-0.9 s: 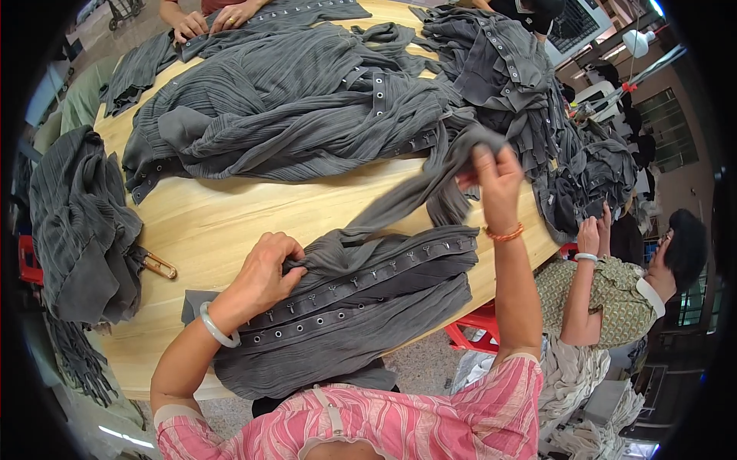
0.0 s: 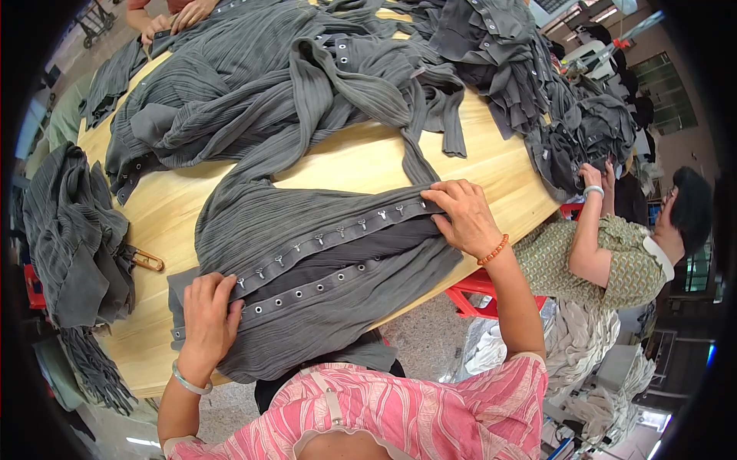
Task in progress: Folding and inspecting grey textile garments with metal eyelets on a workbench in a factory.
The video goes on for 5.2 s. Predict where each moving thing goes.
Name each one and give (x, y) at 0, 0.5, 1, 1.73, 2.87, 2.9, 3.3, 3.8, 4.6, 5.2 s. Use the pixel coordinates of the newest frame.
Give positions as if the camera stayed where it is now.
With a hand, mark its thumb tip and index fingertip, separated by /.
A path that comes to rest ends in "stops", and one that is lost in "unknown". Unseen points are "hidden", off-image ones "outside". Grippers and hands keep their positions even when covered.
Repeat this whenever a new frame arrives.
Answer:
grey ribbed top with hooks and eyelets: (322, 270) (330, 263) (330, 277) (334, 282) (338, 247) (336, 247) (331, 251) (336, 239) (318, 252) (322, 267)
left hand: (236, 304)/(232, 276) (166, 276)/(167, 270) (200, 278)/(199, 267) (251, 228)/(259, 216) (237, 174)/(241, 158) (237, 177)/(241, 161) (238, 183)/(240, 173) (220, 173)/(222, 163) (297, 361)/(299, 355) (260, 327)/(255, 310)
right hand: (437, 214)/(427, 191) (467, 169)/(460, 158) (450, 222)/(449, 212) (424, 250)/(426, 227) (449, 165)/(450, 156) (443, 170)/(447, 164) (422, 177)/(433, 175) (435, 128)/(438, 130) (461, 238)/(465, 235) (436, 239)/(447, 228)

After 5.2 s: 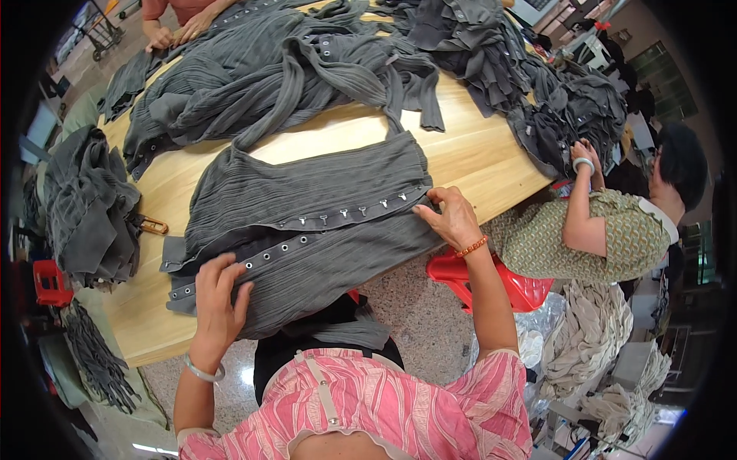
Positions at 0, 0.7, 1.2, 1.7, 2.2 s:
left hand: (246, 288)/(241, 267) (257, 238)/(258, 221) (239, 289)/(234, 267) (231, 295)/(226, 283) (192, 264)/(183, 236)
right hand: (419, 209)/(430, 199) (418, 229)/(430, 221) (422, 224)/(427, 210) (437, 215)/(436, 204) (412, 207)/(425, 204)

